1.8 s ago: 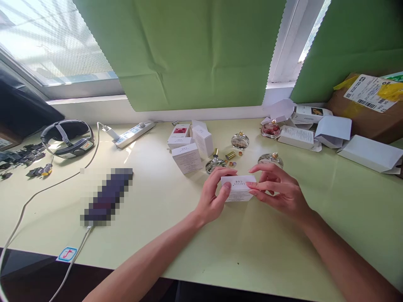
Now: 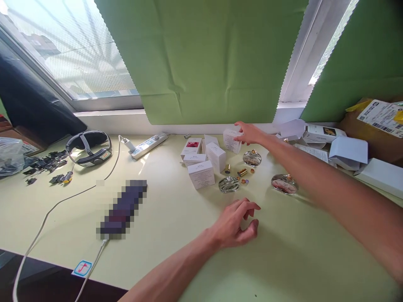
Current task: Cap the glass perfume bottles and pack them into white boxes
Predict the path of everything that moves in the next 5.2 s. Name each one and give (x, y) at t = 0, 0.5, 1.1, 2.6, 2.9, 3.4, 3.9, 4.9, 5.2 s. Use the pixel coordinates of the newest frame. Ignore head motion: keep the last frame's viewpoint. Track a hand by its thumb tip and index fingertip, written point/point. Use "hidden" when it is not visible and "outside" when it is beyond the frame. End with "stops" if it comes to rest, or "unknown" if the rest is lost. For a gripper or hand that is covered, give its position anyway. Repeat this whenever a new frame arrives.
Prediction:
glass perfume bottle with pale flowers: (252, 159) (252, 157) (264, 157) (259, 210) (258, 208) (256, 203) (259, 206) (259, 203) (259, 203)
white perfume box with rose picture: (312, 153) (312, 153) hidden (313, 165) (342, 178) (320, 215) (307, 257) (309, 260) (308, 260)
left hand: (255, 224)/(260, 212) (255, 220)/(259, 211) (251, 210)/(253, 199) (259, 214)/(258, 203) (258, 212)/(256, 201) (254, 208)/(252, 195) (260, 226)/(265, 206) (268, 237)/(281, 216) (265, 232)/(280, 217)
right hand: (233, 139)/(235, 126) (255, 161)/(255, 143) (266, 156)/(265, 135) (293, 162)/(305, 148) (350, 151)/(321, 160) (327, 178)/(282, 190) (299, 224)/(265, 223) (288, 225)/(265, 231) (288, 225)/(266, 232)

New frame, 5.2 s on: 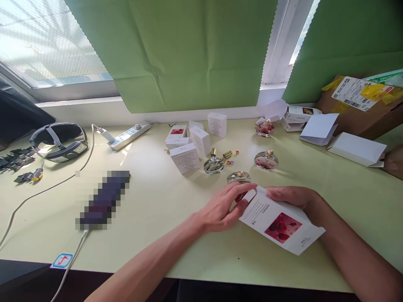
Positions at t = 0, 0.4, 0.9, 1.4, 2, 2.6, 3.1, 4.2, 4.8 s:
glass perfume bottle with pale flowers: (239, 178) (239, 178) (239, 178) (239, 178) (238, 179) (248, 142) (239, 134) stops
white perfume box with rose picture: (280, 221) (281, 223) (275, 218) (276, 211) (302, 151) (289, 154) (297, 153) stops
glass perfume bottle with pink flowers: (266, 160) (266, 160) (266, 160) (266, 160) (266, 160) (266, 160) (269, 160) (264, 162) (259, 167)
left hand: (244, 203)/(257, 188) (247, 207)/(258, 190) (252, 210)/(260, 181) (253, 209)/(256, 179) (237, 183)/(234, 172) (246, 144)/(242, 138) (241, 134)/(236, 131) (237, 155)/(242, 150) (243, 146)/(246, 147)
right hand: (264, 194)/(247, 206) (264, 194)/(249, 208) (262, 187)/(250, 201) (266, 177)/(251, 193) (321, 142)/(324, 139) (296, 144)/(291, 145) (264, 167)/(266, 153) (262, 165)/(260, 156) (259, 170)/(255, 159)

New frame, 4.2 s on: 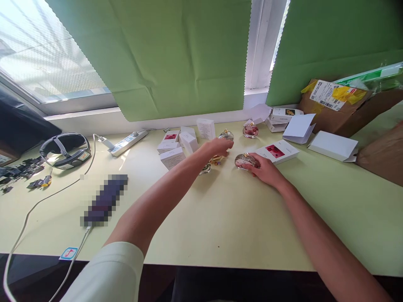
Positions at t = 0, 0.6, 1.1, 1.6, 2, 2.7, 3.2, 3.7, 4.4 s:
glass perfume bottle with pink flowers: (246, 162) (242, 167) (245, 172) (243, 172) (236, 171) (230, 175) stops
left hand: (225, 156)/(230, 151) (225, 148)/(230, 148) (240, 160)/(246, 155) (232, 155)/(236, 160) (226, 164)/(229, 159) (228, 167)/(232, 163) (230, 171)/(234, 165) (233, 177)/(236, 165) (233, 176)/(235, 166)
right hand: (244, 165)/(244, 157) (241, 170)/(239, 160) (249, 177)/(243, 168) (244, 176)/(241, 167) (235, 175)/(232, 166) (230, 179)/(226, 171) stops

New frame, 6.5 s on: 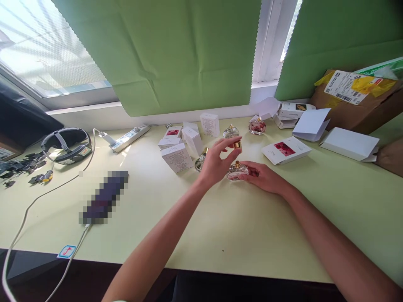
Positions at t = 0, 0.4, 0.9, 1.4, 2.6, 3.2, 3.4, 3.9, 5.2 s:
white perfume box with rose picture: (286, 151) (286, 151) (286, 151) (286, 151) (265, 184) (275, 192) (271, 195) (255, 201) (248, 214)
gold bottle cap: (237, 145) (236, 161) (238, 164) (238, 165) (238, 159) stops
plain white cardboard box insert: (190, 128) (190, 128) (190, 128) (190, 128) (190, 128) (190, 128) (190, 128) (190, 128) (191, 99)
left hand: (238, 148)/(242, 137) (237, 166)/(240, 154) (242, 175)/(243, 156) (242, 175)/(244, 158) (238, 172)/(235, 153) (231, 172)/(233, 168) (211, 147)/(213, 144) (192, 107)/(194, 102) (176, 98)/(170, 68)
right hand: (240, 176)/(235, 166) (240, 175)/(235, 169) (240, 175)/(235, 170) (243, 178)/(237, 165) (276, 155)/(275, 148) (273, 166)/(265, 160) (272, 167)/(262, 159) (265, 183)/(249, 169) (241, 169)/(239, 162)

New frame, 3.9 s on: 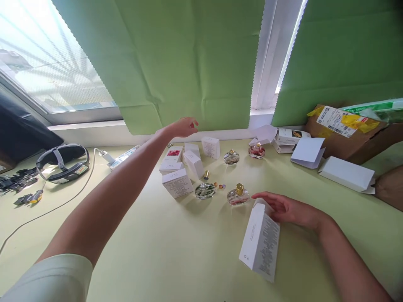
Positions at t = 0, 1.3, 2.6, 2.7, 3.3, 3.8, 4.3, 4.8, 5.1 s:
white perfume box with rose picture: (261, 240) (255, 259) stops
glass perfume bottle with pink flowers: (238, 197) (240, 199) (262, 182) (262, 183) hidden hidden hidden hidden hidden
gold bottle cap: (239, 189) (239, 189) (260, 173) (261, 173) hidden hidden hidden hidden hidden
plain white cardboard box insert: (191, 148) (200, 143) (254, 196) (256, 198) (257, 195) (258, 194) (258, 195) (260, 192) (262, 193)
left hand: (196, 133)/(197, 127) (184, 136)/(181, 112) (256, 202)/(260, 165) (259, 205)/(259, 165) (263, 207)/(267, 169) (263, 205)/(268, 167) (261, 206)/(268, 167) (270, 219)/(278, 176) (272, 217)/(277, 173)
right hand: (269, 217)/(252, 197) (245, 199)/(241, 189) (263, 186)/(244, 187) (263, 189)/(244, 189) (262, 188)/(247, 186) (264, 186)/(249, 184) (262, 190)/(246, 185) (262, 189)/(255, 169) (268, 185)/(252, 176)

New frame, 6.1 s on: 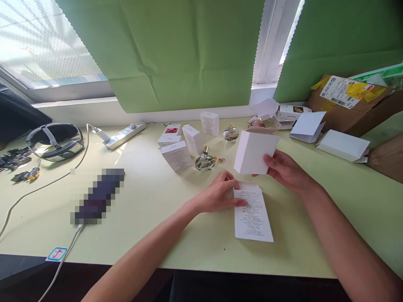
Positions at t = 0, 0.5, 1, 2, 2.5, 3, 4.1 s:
white perfume box with rose picture: (252, 213) (240, 181) stops
plain white cardboard box insert: (255, 153) (275, 145) (262, 154) (250, 156) (251, 154) (252, 159) (250, 162)
left hand: (247, 205)/(241, 193) (236, 181)/(237, 170) (237, 182)/(233, 159) (232, 177)/(232, 160) (228, 176)/(231, 157) (228, 176)/(232, 160) (232, 177)/(232, 158)
right hand: (265, 156)/(255, 151) (271, 160)/(271, 141) (262, 166)/(260, 153) (253, 164)/(253, 154) (253, 164)/(257, 159) (251, 170)/(259, 158) (267, 155)/(259, 158)

